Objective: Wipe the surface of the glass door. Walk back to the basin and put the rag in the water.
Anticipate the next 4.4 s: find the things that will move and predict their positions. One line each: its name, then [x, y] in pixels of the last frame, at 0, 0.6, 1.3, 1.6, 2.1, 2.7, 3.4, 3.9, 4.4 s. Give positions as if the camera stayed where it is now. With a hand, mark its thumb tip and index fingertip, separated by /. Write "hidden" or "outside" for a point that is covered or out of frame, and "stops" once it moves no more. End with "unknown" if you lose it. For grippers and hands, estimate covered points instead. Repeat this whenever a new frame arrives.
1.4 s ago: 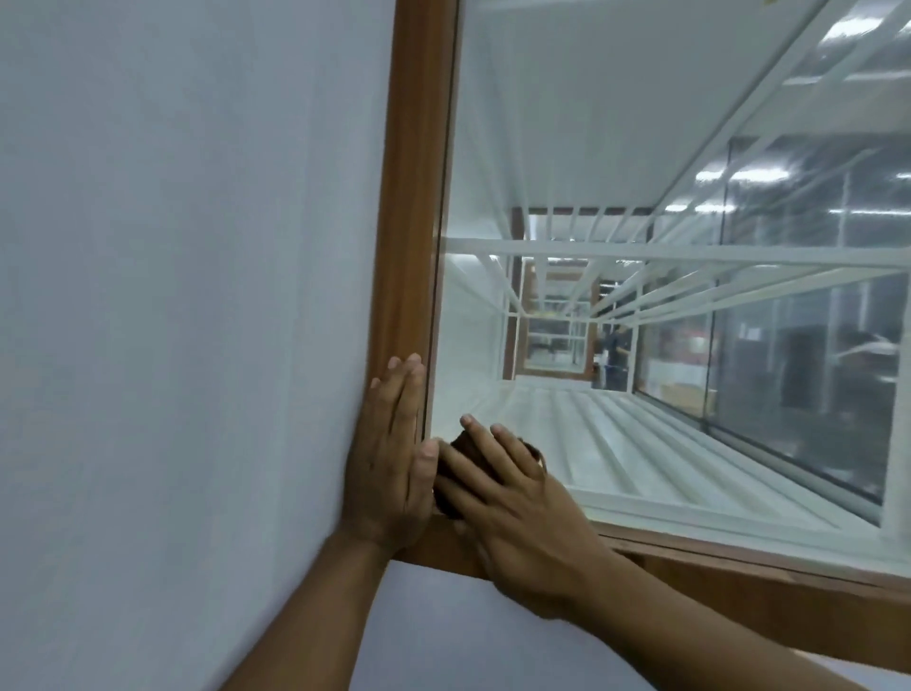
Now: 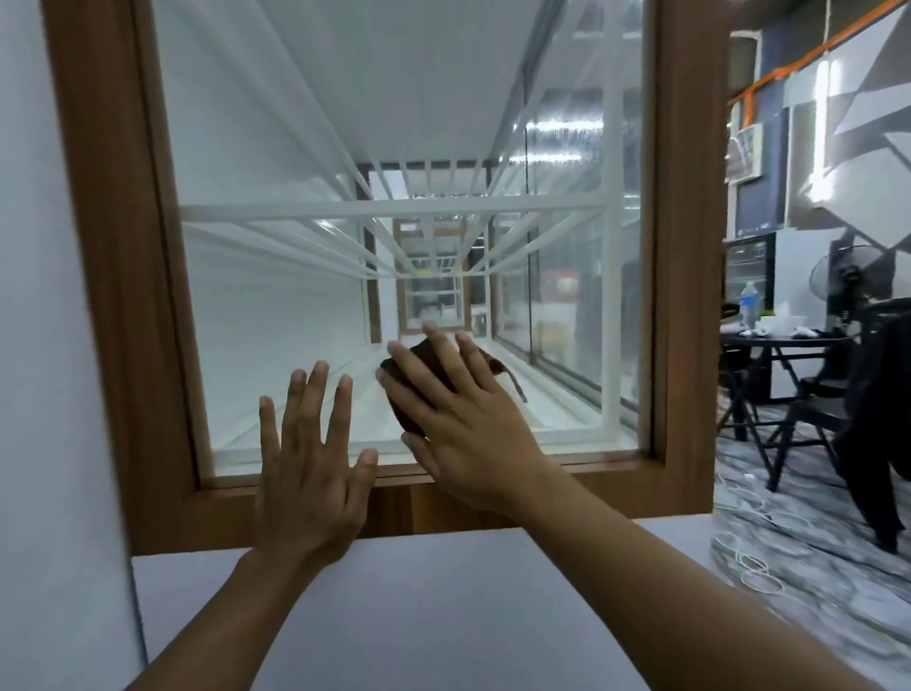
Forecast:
dark brown rag: [431, 379] [397, 197] [261, 383] [246, 378] [471, 16] outside outside outside [864, 292]
left hand: [371, 441]/[346, 376] [303, 388]/[294, 317] [175, 354]/[150, 292] [194, 377]/[175, 316] [342, 168]/[331, 106] outside outside outside [828, 307]/[793, 317]
right hand: [404, 426]/[388, 357] [365, 255]/[356, 177] [274, 418]/[232, 401] [233, 424]/[199, 399] [440, 50]/[432, 1] outside outside outside [865, 292]/[855, 298]

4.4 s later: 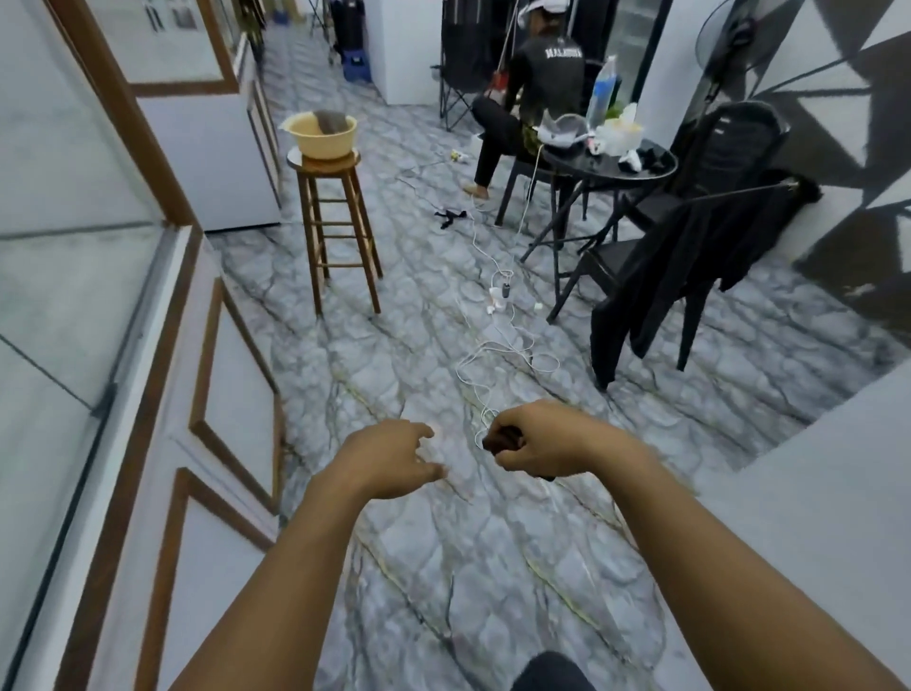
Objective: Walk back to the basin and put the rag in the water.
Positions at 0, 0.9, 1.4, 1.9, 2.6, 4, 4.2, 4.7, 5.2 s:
dark brown rag: [505, 442] [412, 209] [361, 154] [327, 118] [313, 119] [320, 117] [321, 123] [325, 136] [326, 138]
left hand: [450, 464]/[435, 426] [396, 221]/[383, 222] [352, 164]/[346, 166] [327, 117]/[328, 122] [309, 113]/[310, 109] [307, 114]/[306, 110] [310, 117]/[308, 111] [314, 130]/[314, 127] [318, 139]/[317, 134]
right hand: [499, 455]/[494, 446] [408, 213]/[406, 216] [357, 157]/[356, 156] [320, 121]/[320, 118] [316, 115]/[313, 116] [326, 111]/[322, 113] [332, 118]/[330, 117] [336, 128]/[332, 127] [330, 132]/[331, 134]

